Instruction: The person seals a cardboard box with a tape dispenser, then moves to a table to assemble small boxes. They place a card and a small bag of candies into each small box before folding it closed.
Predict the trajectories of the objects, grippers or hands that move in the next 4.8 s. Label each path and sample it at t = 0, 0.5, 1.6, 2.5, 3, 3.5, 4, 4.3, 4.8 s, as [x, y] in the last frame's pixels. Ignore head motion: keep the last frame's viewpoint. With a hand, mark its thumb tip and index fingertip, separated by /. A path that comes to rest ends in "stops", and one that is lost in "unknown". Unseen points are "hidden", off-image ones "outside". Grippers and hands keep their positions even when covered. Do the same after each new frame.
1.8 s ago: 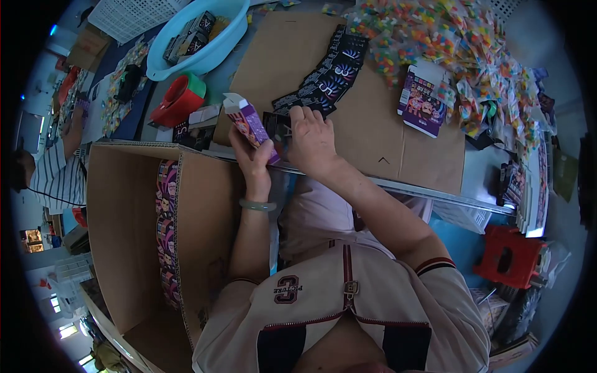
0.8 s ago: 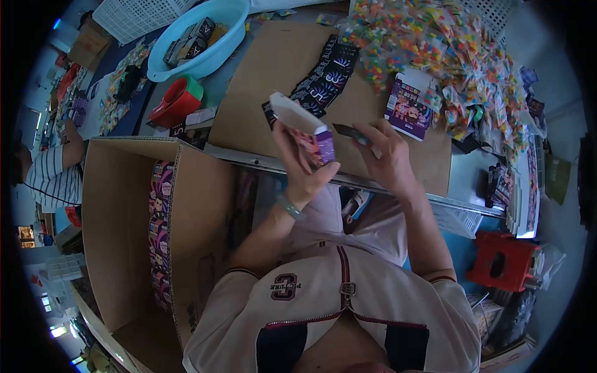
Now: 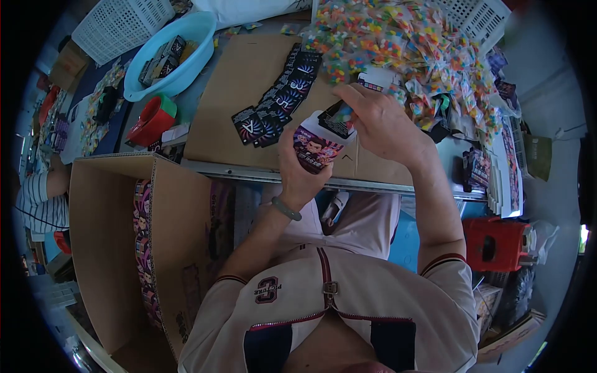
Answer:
small purple printed box: [317, 147] [310, 146] [301, 143] [316, 147] [318, 149] [320, 147] [366, 151] [478, 149] [479, 158]
black cards with candy bag: [338, 118] [322, 122] [307, 124] [315, 146] hidden hidden hidden hidden hidden
left hand: [328, 160]/[295, 126] [327, 156]/[286, 128] [326, 158]/[280, 126] [299, 149]/[296, 141] [296, 147]/[299, 141] [301, 142]/[305, 134] [345, 147]/[347, 138] [355, 137]/[353, 126] [349, 131]/[345, 123]
right hand: [363, 118]/[341, 92] [334, 127]/[324, 99] [316, 156]/[313, 122] [330, 157]/[334, 141] [339, 156]/[334, 142] [335, 147]/[332, 139] [342, 171]/[363, 134] [465, 154]/[484, 137] [470, 166]/[489, 142]

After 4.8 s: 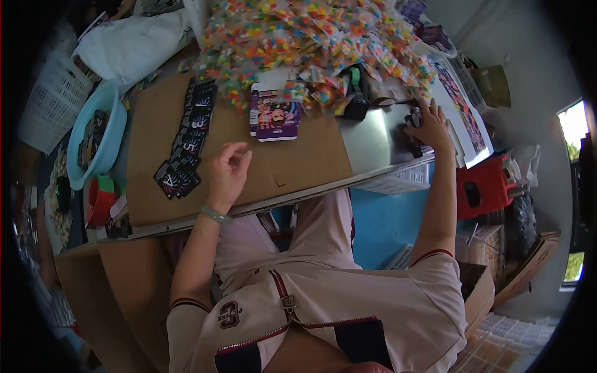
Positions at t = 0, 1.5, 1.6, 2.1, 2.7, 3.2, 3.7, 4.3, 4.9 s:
small purple printed box: [415, 118] [428, 124] stops
small purple printed box: [274, 113] [240, 183] [246, 190] [273, 253] [273, 259] [275, 258] [249, 239] [202, 214] [156, 191]
left hand: [249, 152]/[245, 146] [219, 181]/[208, 162] [218, 185]/[207, 165] [249, 239]/[251, 238] [250, 248]/[251, 245] [255, 247]/[260, 243] [218, 224]/[223, 219] [216, 216]/[164, 209] [173, 195]/[139, 190]
right hand: [410, 130]/[423, 96] [244, 161]/[248, 144] [250, 169]/[257, 152] [276, 242]/[281, 233] [283, 244]/[280, 241] [285, 245]/[279, 242] [273, 241]/[251, 235] [211, 224]/[204, 209] [229, 101]/[227, 89]

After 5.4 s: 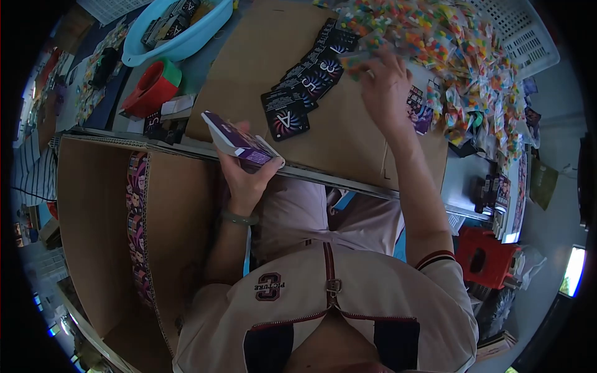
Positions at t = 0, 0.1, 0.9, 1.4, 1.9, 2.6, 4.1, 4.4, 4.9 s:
small purple printed box: [242, 144] [240, 143] [223, 146] [233, 145] [229, 153] [233, 152] [231, 147] [222, 154] [337, 148]
small bag of colorful candies: [354, 62] [308, 86] [246, 135] [246, 135] [246, 135] [244, 139] [239, 126] [251, 125] [370, 158]
black printed cards: [286, 119] [286, 119] [257, 136] [261, 139] [261, 139] [258, 144] [244, 117] [253, 121] [355, 137]
left hand: [281, 159]/[231, 122] [277, 157]/[226, 122] [258, 162]/[212, 129] [267, 160]/[226, 130] [267, 170]/[219, 135] [268, 171]/[223, 135] [260, 164]/[225, 130] [260, 171]/[217, 135] [349, 163]/[307, 114]
right hand: [363, 76]/[358, 70] [325, 95]/[320, 91] [278, 160]/[262, 129] [296, 143]/[286, 111] [299, 135]/[285, 108] [281, 156]/[270, 123] [246, 130]/[268, 112] [264, 125]/[267, 112] [386, 136]/[376, 111]

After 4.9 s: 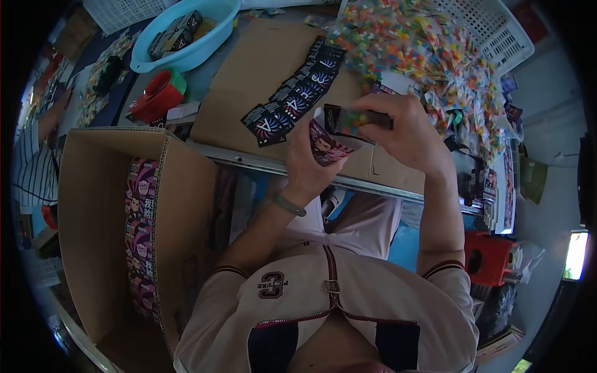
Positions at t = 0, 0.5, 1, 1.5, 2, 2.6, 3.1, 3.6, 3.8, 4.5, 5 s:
small purple printed box: [329, 144] [325, 147] [324, 138] [336, 143] [344, 146] [343, 121] [340, 118] [343, 119] [346, 119] [342, 109] [360, 111]
left hand: [340, 158]/[303, 113] [344, 157]/[309, 119] [339, 152]/[297, 120] [337, 165]/[319, 120] [336, 146]/[334, 133] [334, 115]/[324, 100] [326, 109]/[325, 99] [334, 102]/[335, 93] [335, 104]/[338, 97] [321, 105]/[323, 93] [346, 160]/[340, 130]
right hand: [369, 124]/[360, 104] [349, 136]/[342, 130] [331, 148]/[359, 113] [347, 130]/[352, 117] [364, 135]/[354, 135] [358, 110]/[354, 101] [360, 113]/[354, 100] [362, 115]/[356, 105] [362, 112]/[358, 104] [375, 126]/[380, 115] [352, 137]/[367, 117]

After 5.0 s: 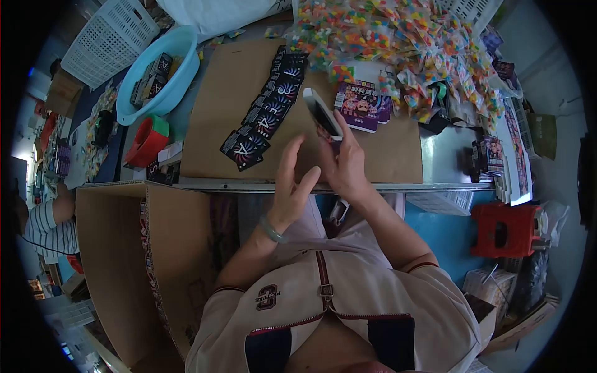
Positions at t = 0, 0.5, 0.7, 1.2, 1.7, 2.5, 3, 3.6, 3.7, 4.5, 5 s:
small purple printed box: [323, 115] [301, 143] [289, 146] [295, 140] [302, 148] [310, 129] [300, 134] [299, 135] [298, 134] [297, 138] [296, 145]
small bag of colorful candies: hidden hidden hidden [344, 69] [321, 98] [318, 104] [316, 109] [289, 119] hidden hidden hidden
left hand: [316, 169]/[304, 140] [296, 151]/[284, 126] [286, 152]/[255, 130] [275, 146]/[264, 136] [277, 160]/[283, 152] [324, 152]/[300, 116] [295, 152]/[299, 120] [289, 148]/[298, 116] [289, 147]/[299, 115] [289, 143]/[270, 128] [280, 151]/[266, 140]
right hand: [320, 143]/[332, 118] [320, 141]/[319, 121] [314, 149]/[308, 141] [343, 70]/[348, 63] [333, 94]/[337, 90] [317, 122]/[316, 113] [326, 106]/[315, 102] [314, 116]/[295, 117] [312, 119]/[292, 120] [312, 139]/[322, 119] [315, 144]/[315, 132]

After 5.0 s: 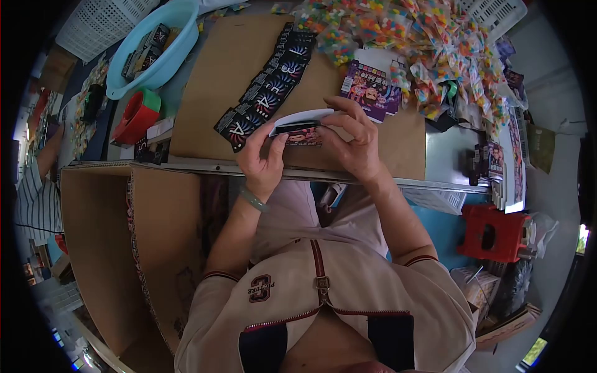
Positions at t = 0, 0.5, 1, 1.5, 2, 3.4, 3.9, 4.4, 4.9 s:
small purple printed box: [300, 130] [302, 129] [302, 132] [301, 133] [309, 138] [466, 131] [493, 153] [504, 163] [504, 163]
left hand: [281, 134]/[268, 122] [279, 127]/[277, 118] [282, 134]/[283, 123] [288, 135]/[293, 120] [289, 124]/[295, 114] [319, 136]/[323, 129] [316, 143]/[318, 141] [354, 111]/[347, 99] [347, 99]/[335, 72]
right hand: [321, 130]/[322, 117] [322, 133]/[322, 119] [324, 134]/[317, 118] [314, 139]/[307, 120] [321, 126]/[317, 114] [445, 140]/[469, 114] [483, 147]/[503, 132] [361, 82]/[376, 64] [356, 84]/[366, 70]

